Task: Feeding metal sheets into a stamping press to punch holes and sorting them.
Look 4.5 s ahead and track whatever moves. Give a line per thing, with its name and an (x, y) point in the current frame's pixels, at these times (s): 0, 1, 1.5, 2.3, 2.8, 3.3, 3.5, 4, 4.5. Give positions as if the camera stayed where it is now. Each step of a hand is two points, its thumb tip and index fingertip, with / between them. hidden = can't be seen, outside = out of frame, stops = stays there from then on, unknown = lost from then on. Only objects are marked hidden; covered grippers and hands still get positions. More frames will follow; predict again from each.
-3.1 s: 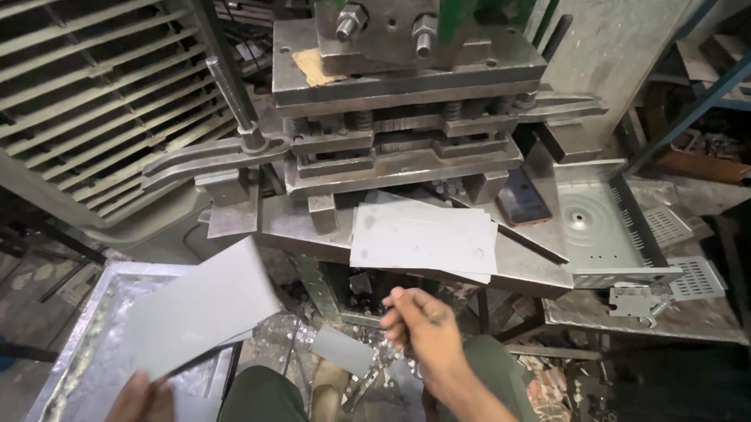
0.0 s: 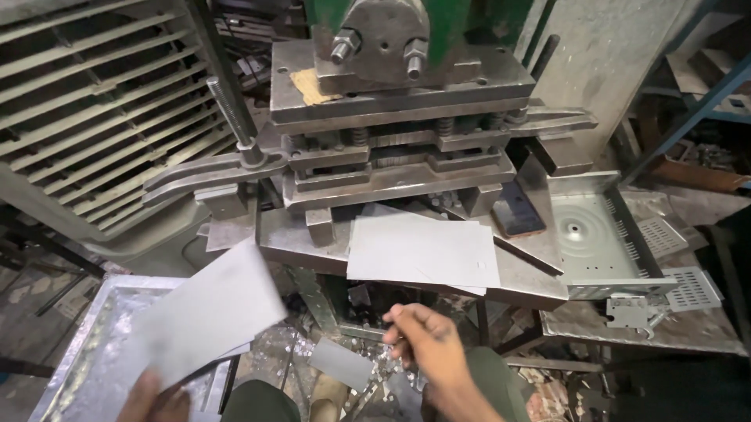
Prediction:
grey metal sheet: (209, 314) (408, 161) (413, 153) (413, 161) (432, 259) stops
grey metal sheet: hidden (193, 337) (193, 337) (193, 337) (193, 337) (183, 359) (180, 370) (154, 346) hidden
right hand: (396, 313)/(386, 319) (405, 163)/(405, 165) (412, 159)/(409, 164) (414, 167)/(408, 168) (435, 283)/(425, 299) (408, 312)/(398, 328) (405, 317)/(395, 333) (412, 324)/(402, 340) (416, 335)/(405, 349)

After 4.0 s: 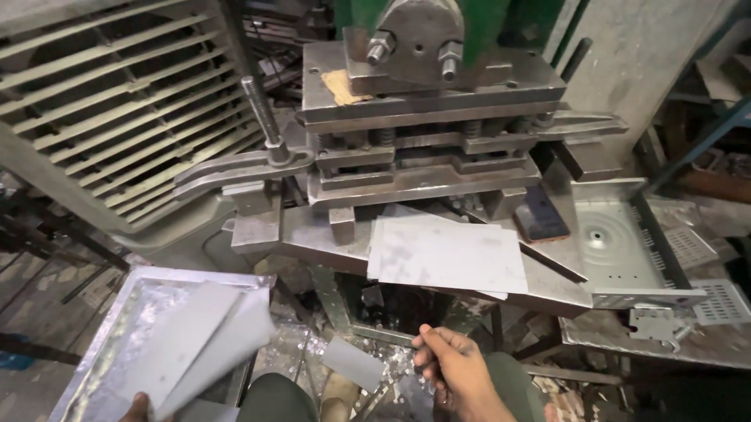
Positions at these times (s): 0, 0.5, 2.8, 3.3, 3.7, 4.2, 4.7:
grey metal sheet: (178, 348) hidden (432, 163) (451, 263) (440, 259) stops
grey metal sheet: (229, 349) hidden hidden hidden hidden (428, 198) (427, 159)
right hand: (427, 328)/(416, 344) (431, 339)/(419, 353) (418, 171)/(413, 172) (439, 291)/(431, 298) (428, 301)/(417, 321) (425, 232)/(413, 232) (420, 171)/(415, 166)

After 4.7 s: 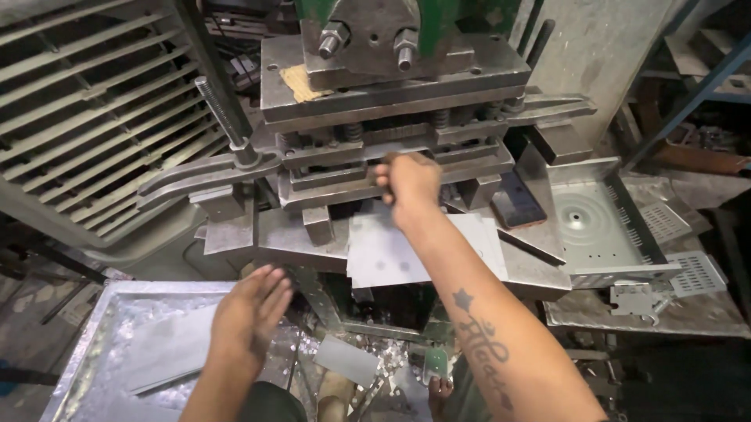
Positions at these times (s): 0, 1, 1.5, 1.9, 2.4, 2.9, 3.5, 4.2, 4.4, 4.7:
grey metal sheet: (401, 149) (403, 158) (420, 248) stops
grey metal sheet: (188, 346) (193, 363) (170, 355) (323, 343) (398, 156) (397, 151) (395, 154) (400, 143) (396, 150) (409, 177)
left hand: (259, 275)/(267, 270) (238, 381)/(201, 361) (133, 319)/(154, 356) (258, 279)/(282, 293) (253, 366)/(211, 337) stops
right hand: (395, 161)/(390, 157) (402, 172)/(398, 176) (395, 310)/(388, 320) (354, 346)/(350, 345) (403, 173)/(392, 171) (389, 159)/(378, 162) (399, 156)/(390, 157) (401, 183)/(392, 183) (391, 156)/(383, 156) (408, 202)/(406, 209)

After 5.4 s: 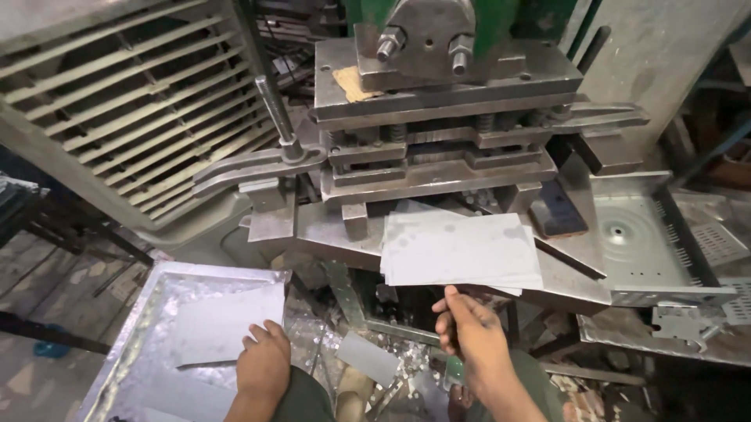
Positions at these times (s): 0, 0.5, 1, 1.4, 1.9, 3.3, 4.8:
grey metal sheet: (229, 325) (226, 275) (442, 181) (441, 141) (443, 140) (458, 251) (453, 249)
grey metal sheet: hidden (224, 327) (224, 327) (224, 327) (224, 327) (200, 309) (442, 142)
left hand: (275, 348)/(263, 321) (123, 304)/(135, 304) (338, 195)/(356, 198) (293, 270)/(310, 264) (285, 312)/(247, 294) (110, 324)/(128, 321) (319, 280)/(336, 277)
right hand: (452, 287)/(437, 310) (443, 311)/(430, 320) (440, 205)/(430, 206) (421, 159)/(414, 158) (442, 155)/(432, 158) (457, 295)/(448, 317) (426, 156)/(420, 157)

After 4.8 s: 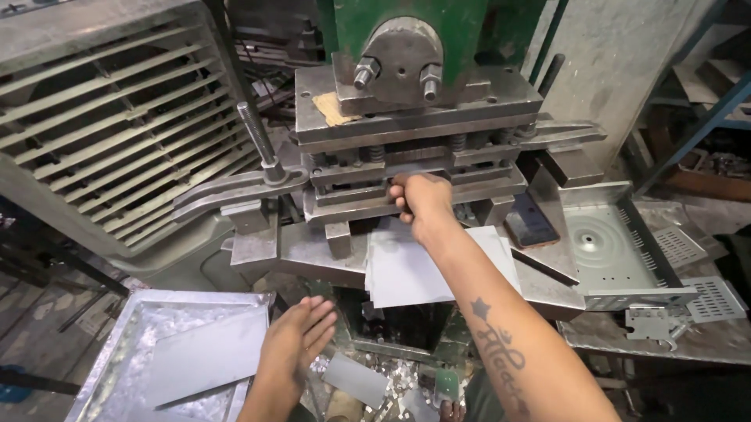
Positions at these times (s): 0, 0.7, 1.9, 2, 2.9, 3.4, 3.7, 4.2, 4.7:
grey metal sheet: (418, 168) (418, 175) (445, 265) stops
grey metal sheet: (209, 356) (209, 356) (215, 355) (153, 357) (376, 247) (392, 180) (416, 166) (416, 161) (412, 167)
left hand: (304, 304)/(321, 301) (274, 369)/(237, 339) (221, 375)/(203, 362) (171, 387)/(162, 374) (300, 283)/(324, 281) (328, 236)/(354, 239) (273, 293)/(288, 288) (282, 357)/(238, 332) (254, 387)/(245, 351)
right hand: (403, 179)/(398, 180) (417, 176)/(409, 182) (440, 318)/(433, 336) (438, 325)/(429, 343) (398, 302)/(390, 278) (397, 182)/(390, 184) (414, 178)/(409, 176) stops

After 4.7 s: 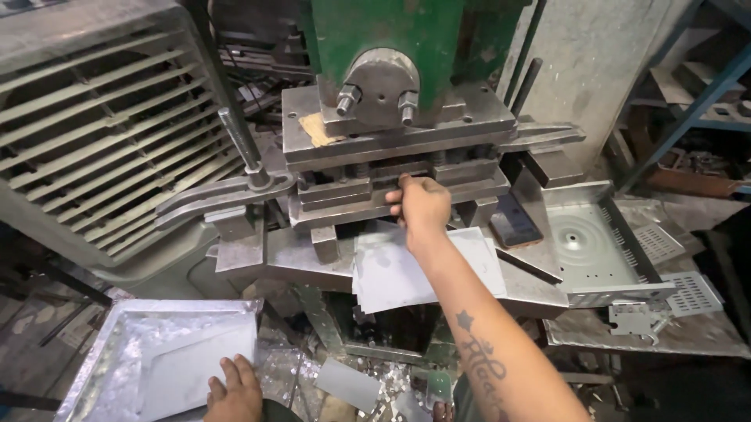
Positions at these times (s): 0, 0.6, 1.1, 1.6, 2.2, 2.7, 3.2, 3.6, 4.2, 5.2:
grey metal sheet: (401, 173) (436, 263) (434, 264) (434, 264) (434, 264) (434, 264) (434, 264) (434, 264) hidden hidden
grey metal sheet: (199, 369) (180, 374) (169, 377) (223, 273) (398, 191) (408, 174) (406, 173) (406, 172) (424, 271) (432, 271)
grey metal sheet: hidden hidden hidden (213, 367) (213, 367) (213, 367) (213, 367) (213, 367) (205, 370) (397, 201)
right hand: (409, 180)/(401, 181) (442, 291)/(435, 293) (437, 318)/(429, 341) (398, 335)/(388, 342) (391, 198)/(388, 200) (410, 181)/(403, 183) (408, 179)/(401, 188) (407, 176)/(400, 183) (426, 303)/(418, 307) (398, 217)/(387, 227)

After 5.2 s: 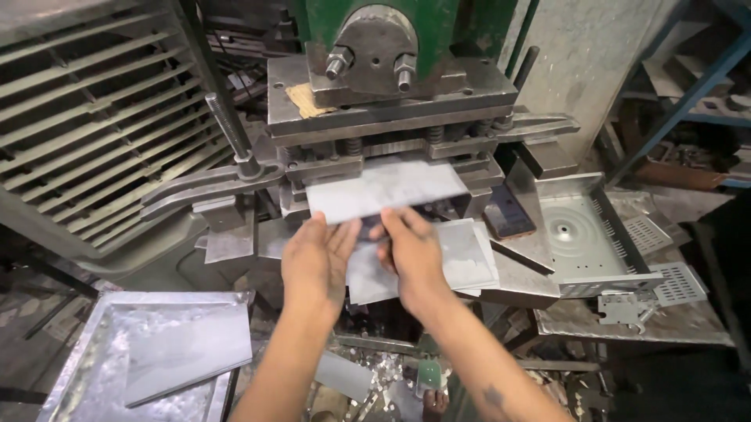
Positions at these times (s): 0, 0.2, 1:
grey metal sheet: (386, 190) (386, 175) (400, 162)
left hand: (316, 215)/(326, 213) (301, 224)/(320, 225) (241, 318)/(255, 311)
right hand: (390, 207)/(378, 218) (376, 177)/(373, 182) (395, 171)/(391, 174)

